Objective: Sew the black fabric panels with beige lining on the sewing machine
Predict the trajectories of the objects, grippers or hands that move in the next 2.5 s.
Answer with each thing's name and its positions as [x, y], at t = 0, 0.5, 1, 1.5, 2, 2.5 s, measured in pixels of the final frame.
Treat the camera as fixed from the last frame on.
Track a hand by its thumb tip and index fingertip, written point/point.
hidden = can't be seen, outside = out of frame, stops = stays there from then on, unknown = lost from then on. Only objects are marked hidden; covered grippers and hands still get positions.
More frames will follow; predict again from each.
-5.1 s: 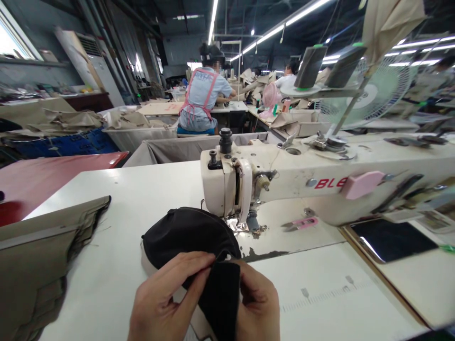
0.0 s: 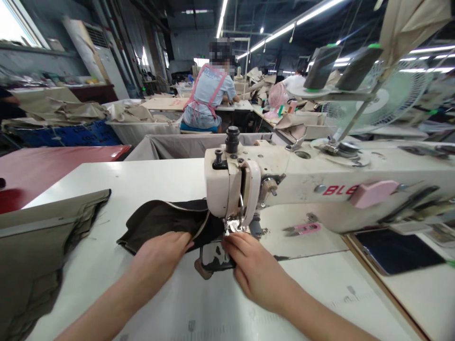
black fabric pocket with beige lining: [171, 223] [146, 269] [204, 269] [206, 272] [204, 271] [185, 269]
left hand: [186, 244]/[183, 252] [108, 231]/[111, 211] [185, 285]/[205, 260] [187, 293]/[200, 286] [187, 287]/[199, 282] [167, 272]/[171, 266]
right hand: [241, 266]/[222, 244] [189, 280]/[192, 300] [232, 270]/[199, 277] [216, 300]/[199, 305] [212, 294]/[200, 303] [221, 276]/[219, 280]

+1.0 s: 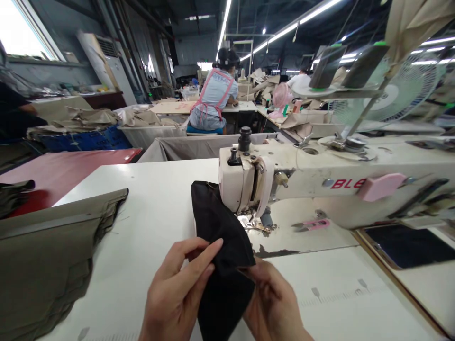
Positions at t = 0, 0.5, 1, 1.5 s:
black fabric pocket with beige lining: [222, 254] [224, 257] [223, 255] [206, 253]
left hand: [205, 268]/[223, 247] [208, 275]/[220, 268] [209, 269]/[219, 264] [190, 255]/[194, 251]
right hand: [248, 254]/[218, 261] [234, 280]/[221, 283] [231, 274]/[221, 280] [237, 261]/[236, 264]

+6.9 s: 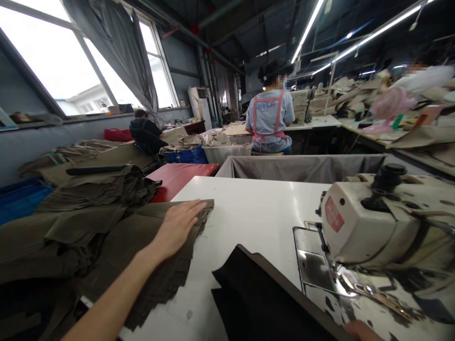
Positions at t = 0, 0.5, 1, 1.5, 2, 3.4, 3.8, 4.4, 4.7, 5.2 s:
black fabric panel: hidden hidden outside outside outside [288, 290] [267, 275] [279, 291] [282, 293] [291, 292]
olive-beige lining panel: [153, 251] [181, 243] [234, 301] [251, 304] [250, 298] [265, 240] [262, 243] [282, 245] [285, 246] [291, 245]
left hand: [202, 223]/[208, 221] [221, 234]/[228, 225] outside/[273, 313] [336, 334]/outside [341, 338]/outside unknown

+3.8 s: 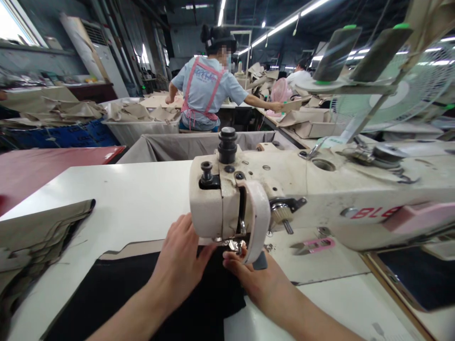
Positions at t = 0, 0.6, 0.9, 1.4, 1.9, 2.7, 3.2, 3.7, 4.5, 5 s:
black fabric panel: [142, 289] [140, 313] [142, 315] [148, 311] [148, 315] [142, 282] [142, 250] [194, 310] [187, 321] [193, 312]
olive-beige lining panel: [142, 248] [159, 246] [162, 245] [164, 244] [163, 246] [155, 228] [152, 215] [142, 300] [163, 261] [164, 256]
right hand: [231, 265]/[226, 277] [230, 339]/[229, 279] [225, 319]/[223, 291] [230, 317]/[232, 335] [237, 331]/[236, 339] [234, 299]/[222, 298] [238, 281]/[221, 256] outside/[211, 337] [224, 282]/[227, 280] [221, 306]/[220, 293]

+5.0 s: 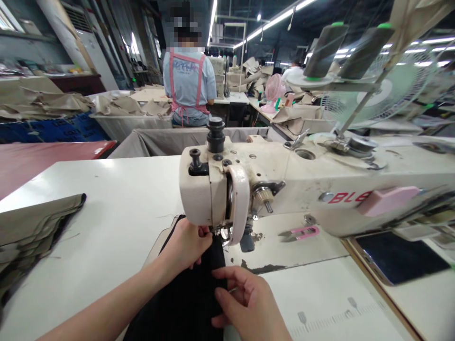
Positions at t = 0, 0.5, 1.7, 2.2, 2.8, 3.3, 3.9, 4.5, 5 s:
black fabric panel: [186, 296] [188, 266] [179, 208] [152, 256] [148, 265] [147, 265] [135, 262] [137, 251] [130, 251]
olive-beige lining panel: [158, 246] [140, 273] [156, 209] [116, 303] [113, 319] [109, 319] [131, 316] [138, 302] [114, 298]
left hand: [212, 235]/[210, 247] [187, 301]/[208, 274] [194, 236]/[213, 237] [198, 292]/[202, 263] [179, 291]/[192, 275] [205, 279]/[221, 258] [211, 241]/[210, 248] unknown
right hand: [213, 290]/[212, 279] [222, 301]/[221, 299] [232, 274]/[214, 250] [229, 321]/[216, 286] outside/[207, 322] [222, 271]/[213, 263] [226, 283]/[213, 255] [226, 272]/[211, 256] [230, 274]/[214, 256]

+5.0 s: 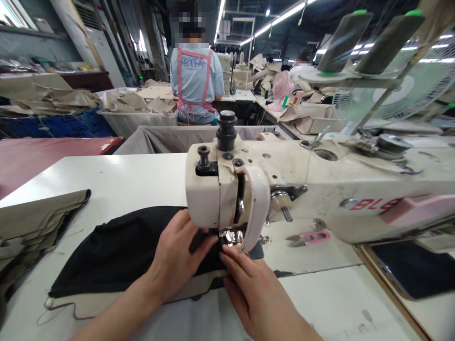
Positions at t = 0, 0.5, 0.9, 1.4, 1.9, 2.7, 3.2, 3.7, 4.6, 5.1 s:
black fabric panel: [132, 251] [139, 249] [136, 238] [131, 243] [134, 240] [130, 243] [134, 236] [133, 236] [148, 281] [149, 287]
olive-beige lining panel: [114, 301] [119, 300] [121, 280] [123, 284] [123, 281] [122, 289] [129, 278] [121, 279] [85, 329] [87, 339]
left hand: [214, 240]/[214, 237] [221, 271]/[232, 266] [218, 250]/[227, 248] [215, 248]/[224, 251] [215, 247]/[223, 252] [212, 235]/[217, 240] [212, 231]/[215, 237] [213, 235]/[220, 243] [180, 309]/[188, 298] [183, 328]/[192, 331]
right hand: [234, 279]/[218, 259] [245, 307]/[217, 280] [243, 281]/[218, 252] [244, 283]/[220, 257] [244, 283]/[219, 255] [244, 276]/[224, 264] [243, 276]/[227, 264] [241, 276]/[224, 255] [195, 323]/[194, 320] [203, 333]/[205, 337]

